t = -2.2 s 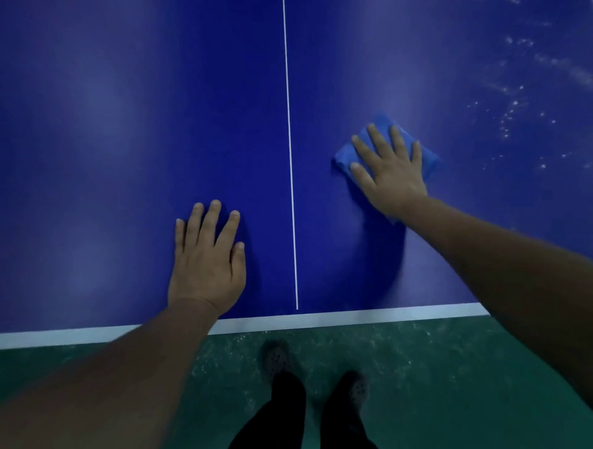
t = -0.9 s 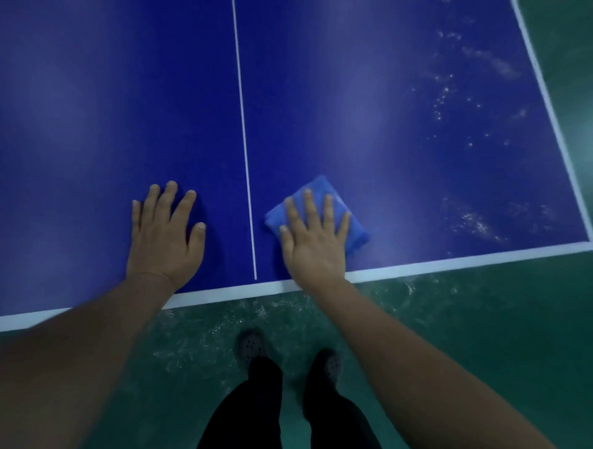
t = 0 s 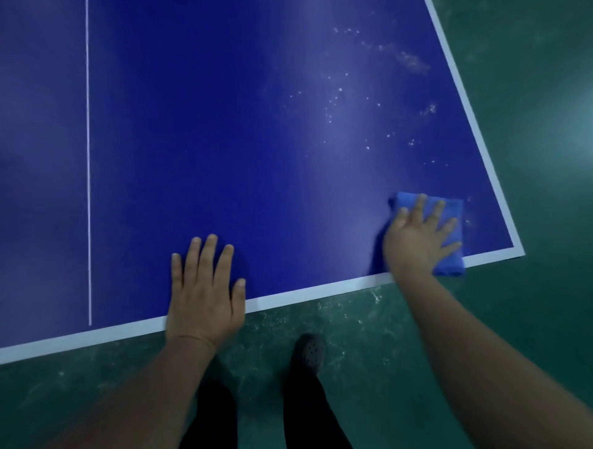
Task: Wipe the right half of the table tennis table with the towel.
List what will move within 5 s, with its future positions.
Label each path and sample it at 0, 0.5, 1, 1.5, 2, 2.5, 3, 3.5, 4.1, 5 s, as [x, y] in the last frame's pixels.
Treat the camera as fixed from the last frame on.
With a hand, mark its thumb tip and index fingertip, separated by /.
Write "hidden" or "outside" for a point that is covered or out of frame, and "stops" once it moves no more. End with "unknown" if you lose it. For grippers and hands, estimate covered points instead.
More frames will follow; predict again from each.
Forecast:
folded blue towel: [427, 233] [438, 220] [383, 210] [208, 158] [223, 141] [280, 123] [325, 170] [367, 174] [417, 203] [318, 213]
left hand: [238, 278]/[221, 249] [238, 278]/[220, 249] [239, 279]/[223, 251] [240, 283]/[225, 256] [240, 283]/[226, 259] [240, 275]/[225, 262] [239, 275]/[222, 260] stops
right hand: [404, 210]/[424, 197] [414, 200]/[432, 185] [355, 205]/[363, 182] [179, 172]/[175, 149] [197, 158]/[190, 135] [254, 131]/[250, 108] [304, 187]/[292, 165] [345, 187]/[336, 161] [387, 196]/[394, 173] [320, 241]/[295, 232]

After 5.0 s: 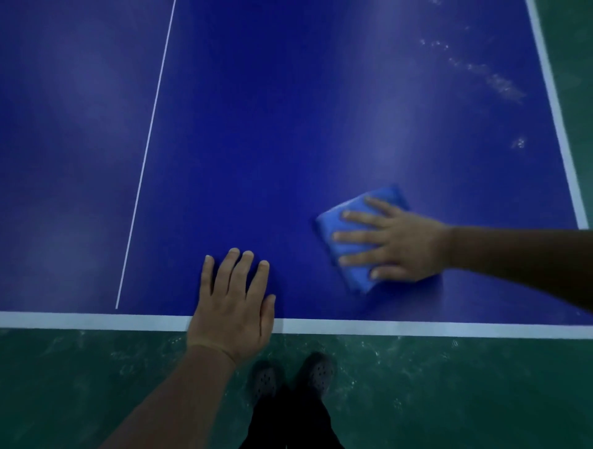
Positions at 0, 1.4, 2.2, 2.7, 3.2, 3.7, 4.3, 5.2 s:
folded blue towel: [368, 238] [393, 278] [568, 198] [556, 199] [483, 202] [446, 191] [393, 182] [319, 72]
left hand: [267, 295]/[254, 265] [270, 295]/[252, 265] [453, 286]/[415, 262] [453, 287]/[414, 262] [453, 285]/[412, 263] [427, 265]/[375, 286] [412, 278]/[371, 288] [413, 276]/[371, 289]
right hand: [365, 269]/[337, 252] [358, 288]/[358, 251] [550, 208]/[536, 180] [526, 202]/[519, 174] [462, 222]/[443, 195] [453, 219]/[419, 218] [397, 214]/[361, 211] [306, 98]/[277, 84]

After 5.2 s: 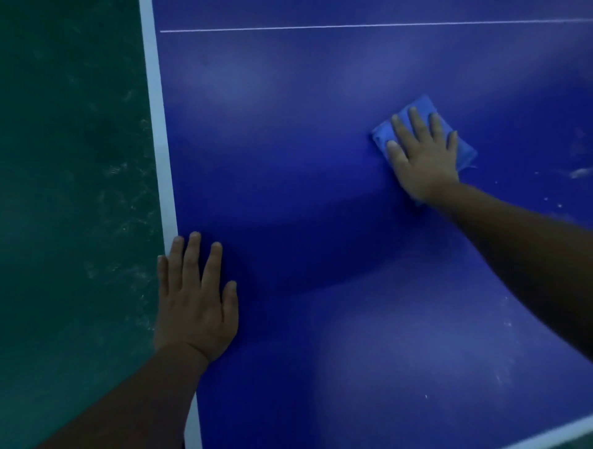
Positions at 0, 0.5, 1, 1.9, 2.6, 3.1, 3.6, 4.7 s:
folded blue towel: [423, 147] [407, 208] [434, 356] outside outside outside outside [385, 447]
left hand: [228, 279]/[211, 244] [230, 280]/[211, 244] [226, 287]/[208, 244] [243, 381]/[249, 336] [243, 380]/[250, 338] [242, 380]/[250, 338] [241, 383]/[249, 339] outside/[275, 443]
right hand: [391, 140]/[396, 114] [375, 217]/[371, 186] [395, 359]/[394, 319] outside/[371, 412] outside outside outside outside/[340, 421]

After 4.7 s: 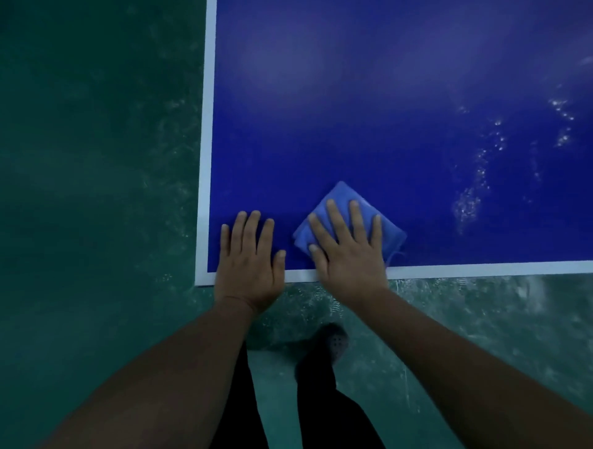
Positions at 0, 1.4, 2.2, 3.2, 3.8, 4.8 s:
folded blue towel: [349, 235] [233, 237] [328, 167] [397, 216] [480, 228] [497, 225]
left hand: [279, 251]/[265, 224] [178, 254]/[172, 234] [227, 237]/[214, 213] [252, 243]/[235, 213] [359, 243]/[340, 212] [362, 237]/[338, 215]
right hand: [315, 246]/[317, 215] [205, 271]/[197, 243] [300, 166]/[307, 139] [365, 202]/[382, 178] [448, 215]/[463, 192] [461, 222]/[472, 196]

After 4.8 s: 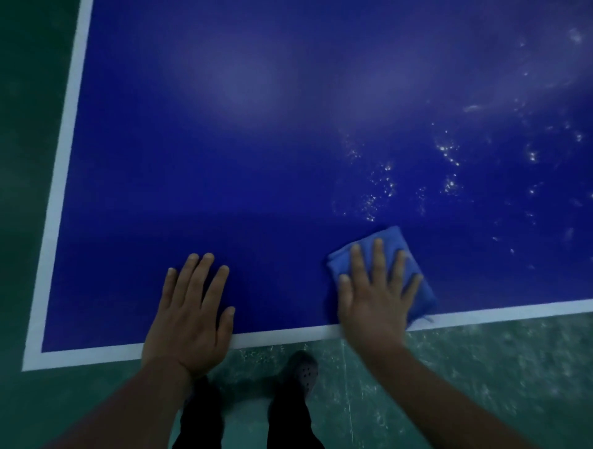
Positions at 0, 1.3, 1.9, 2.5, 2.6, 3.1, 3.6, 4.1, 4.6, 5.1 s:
folded blue towel: [381, 279] [433, 258] [339, 193] [367, 105] [318, 141] [347, 125] [313, 101] [340, 107] [379, 160] [352, 86]
left hand: [233, 300]/[218, 269] [230, 305]/[217, 268] [256, 231]/[245, 207] [265, 199]/[252, 179] stops
right hand: [346, 276]/[361, 245] [398, 249]/[407, 222] [313, 212]/[304, 187] [340, 106]/[344, 85] [294, 160]/[284, 137] [323, 139]/[318, 119] [284, 102]/[287, 81] [317, 126]/[307, 107] [368, 186]/[345, 168] [331, 99]/[323, 79]

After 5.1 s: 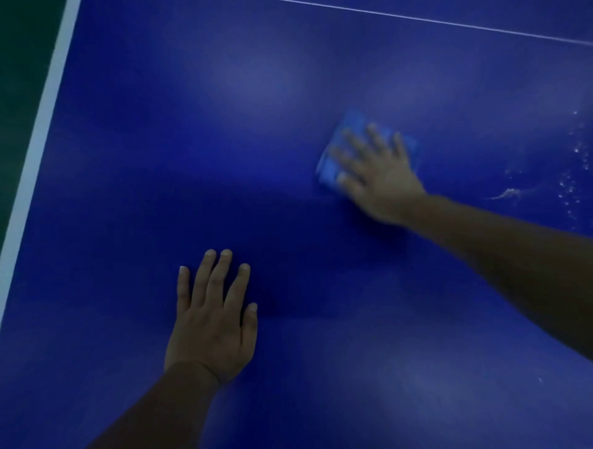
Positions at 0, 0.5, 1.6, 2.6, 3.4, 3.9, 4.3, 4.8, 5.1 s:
folded blue towel: [368, 160] [460, 139] [407, 386] [472, 226] [483, 82] [467, 83] [472, 75] [479, 72] [568, 55]
left hand: [250, 303]/[239, 269] [251, 303]/[239, 269] [252, 311]/[245, 271] [395, 235]/[368, 214] [413, 196]/[390, 176] [412, 199]/[389, 177] [419, 190]/[387, 178] [425, 187]/[387, 177] [414, 197]/[387, 176]
right hand: [342, 175]/[335, 146] [429, 128]/[440, 105] [371, 364]/[392, 329] [447, 244]/[431, 215] [456, 84]/[454, 60] [445, 93]/[433, 74] [444, 79]/[444, 55] [453, 69]/[449, 50] [545, 36]/[553, 23]

